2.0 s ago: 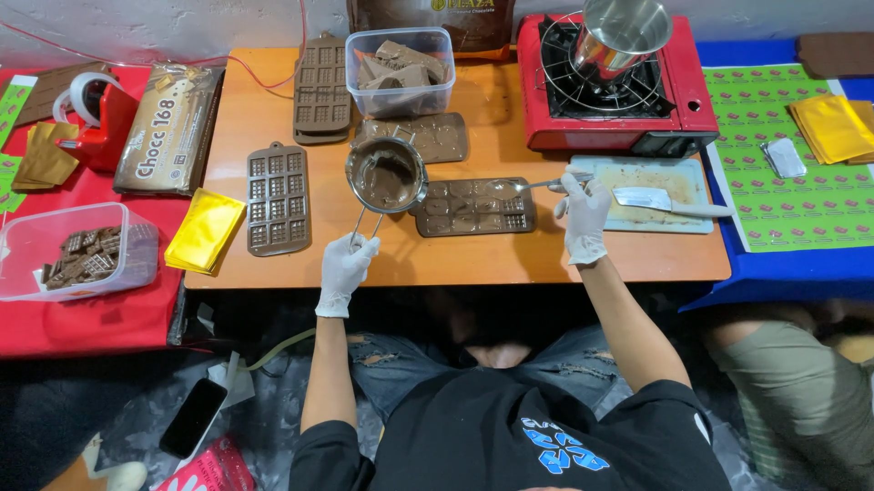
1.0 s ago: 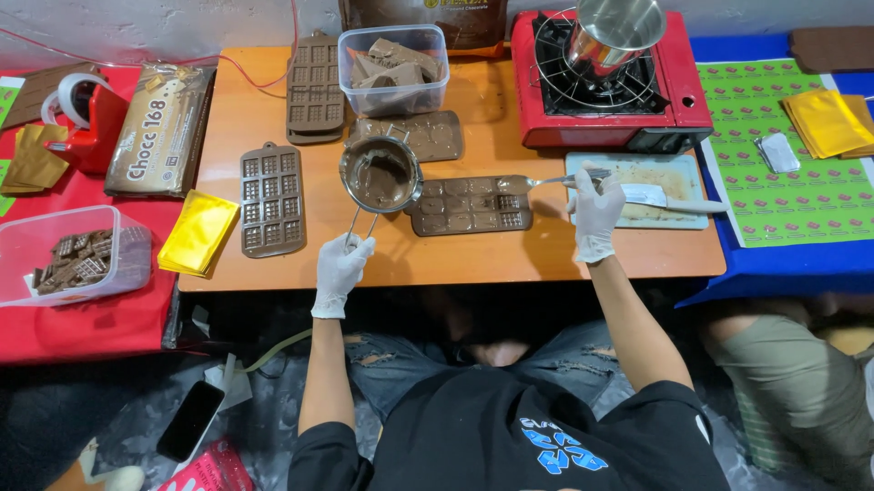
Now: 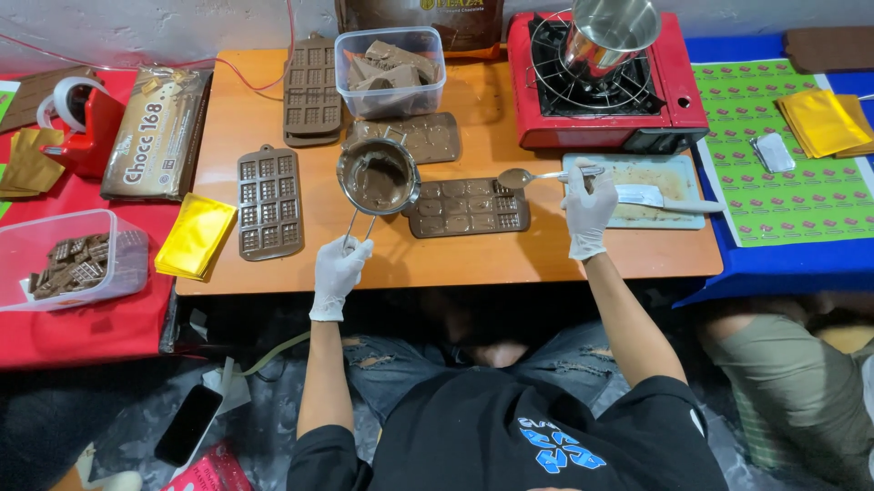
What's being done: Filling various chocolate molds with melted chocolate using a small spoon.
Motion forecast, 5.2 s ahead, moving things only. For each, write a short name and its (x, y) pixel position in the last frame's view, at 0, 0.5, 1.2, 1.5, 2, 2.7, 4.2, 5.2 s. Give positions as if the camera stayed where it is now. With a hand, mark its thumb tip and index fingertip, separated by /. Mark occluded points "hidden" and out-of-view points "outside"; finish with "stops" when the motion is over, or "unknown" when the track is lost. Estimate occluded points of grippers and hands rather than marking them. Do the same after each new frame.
small metal spoon: (546, 175) (543, 180) (528, 188) (525, 191) (526, 188) (538, 183) (413, 180) (410, 178)
right hand: (574, 168)/(575, 165) (571, 171)/(572, 170) (549, 180)/(552, 171) (544, 183)/(546, 175) (546, 181)/(549, 174) (561, 174)/(563, 165) (428, 173)/(429, 166) (432, 162)/(432, 157)

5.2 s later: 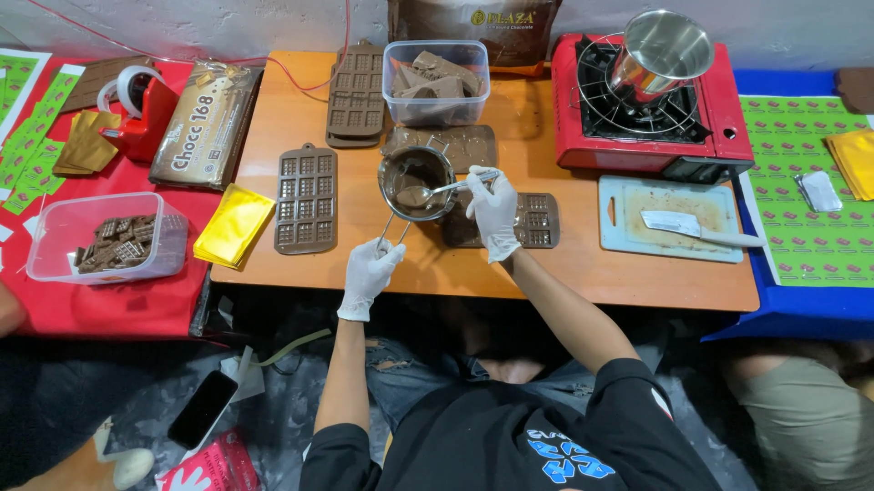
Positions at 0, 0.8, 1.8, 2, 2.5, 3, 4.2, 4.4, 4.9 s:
small metal spoon: (448, 187) (514, 179) (589, 195) (588, 194) stops
right hand: (471, 173)/(472, 169) (548, 168)/(549, 161) (623, 188)/(627, 181) (621, 187)/(624, 181) (613, 187)/(617, 183) (612, 187)/(616, 182) (603, 191)/(606, 184) (598, 192)/(602, 185) (595, 195)/(598, 190)

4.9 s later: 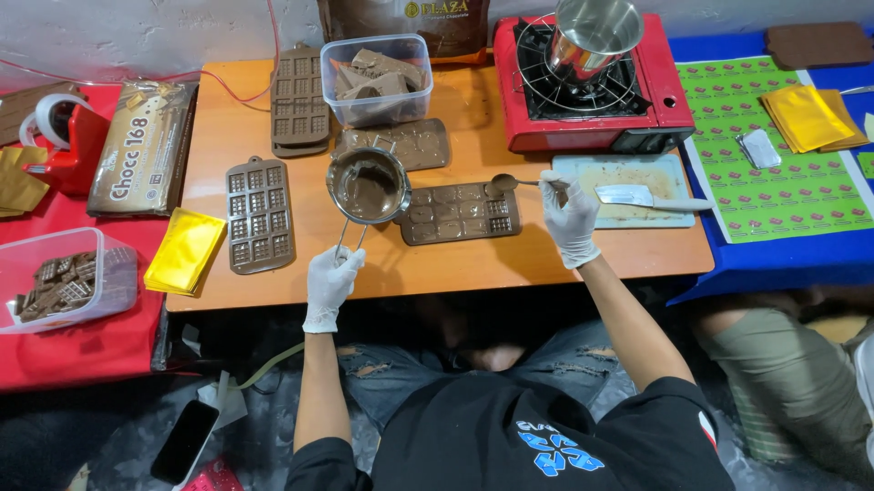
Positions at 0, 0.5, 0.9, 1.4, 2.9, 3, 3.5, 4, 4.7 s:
right hand: (543, 180)/(544, 175) (540, 179)/(540, 174) (536, 179)/(536, 173) (550, 179)/(552, 172) (558, 174)/(560, 168) (560, 173)/(562, 168) (567, 168)/(582, 172) (561, 172)/(561, 171) (556, 163)/(556, 155)

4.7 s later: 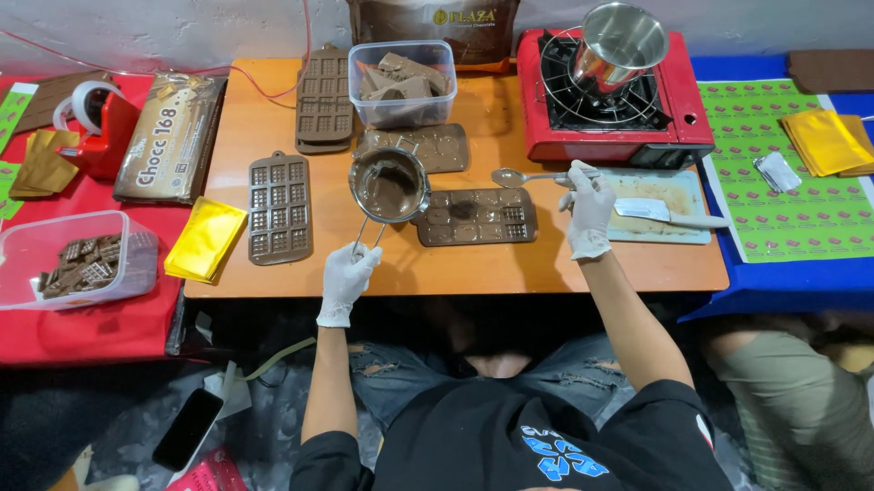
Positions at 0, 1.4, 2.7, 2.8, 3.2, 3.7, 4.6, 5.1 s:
small metal spoon: (542, 176) (400, 190) (413, 198) (413, 201) (416, 198) (429, 188) (437, 184) (486, 179)
right hand: (577, 170)/(577, 162) (413, 189)/(413, 185) (428, 193)/(430, 186) (420, 200)/(419, 194) (435, 189)/(436, 186) (457, 177)/(458, 174) (463, 176)/(463, 170) (518, 169)/(517, 163)

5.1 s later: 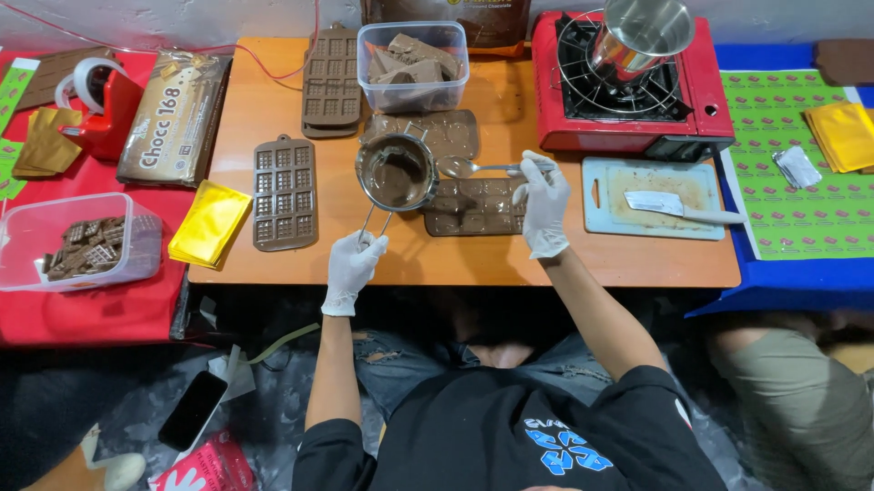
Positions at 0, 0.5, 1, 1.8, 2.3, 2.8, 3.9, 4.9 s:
small metal spoon: (494, 168) (576, 196) (571, 197) (573, 196) (576, 195) (571, 196) stops
right hand: (528, 158)/(527, 152) (605, 191)/(605, 184) (598, 196)/(600, 190) (601, 195)/(601, 187) (603, 195)/(603, 187) (594, 197)/(595, 188) (586, 202)/(588, 198) (584, 201)/(586, 196)

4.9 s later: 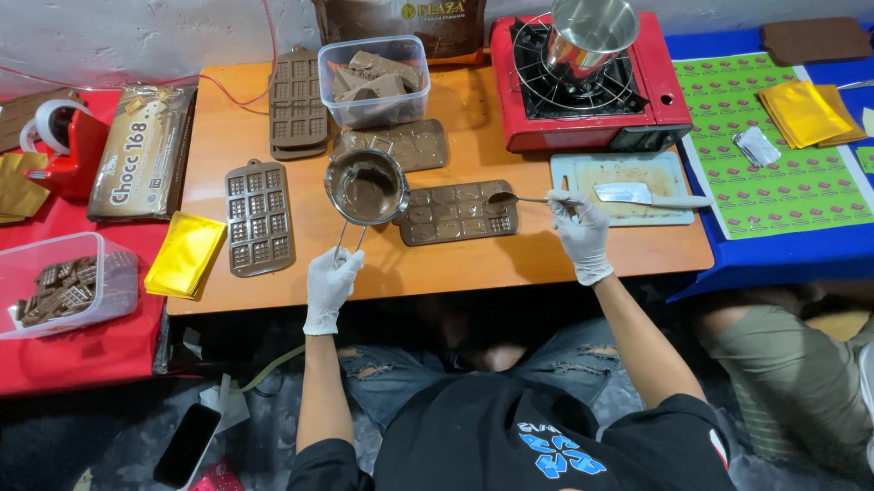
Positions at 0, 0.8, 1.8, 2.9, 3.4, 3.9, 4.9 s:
small metal spoon: (533, 200) (531, 200) (541, 195) (471, 186) (388, 192) (389, 206) (404, 183)
right hand: (550, 201)/(551, 195) (549, 201)/(550, 197) (568, 190)/(568, 184) (502, 169)/(502, 165) (403, 185)/(399, 179) (401, 200)/(400, 194) (433, 170)/(432, 169)

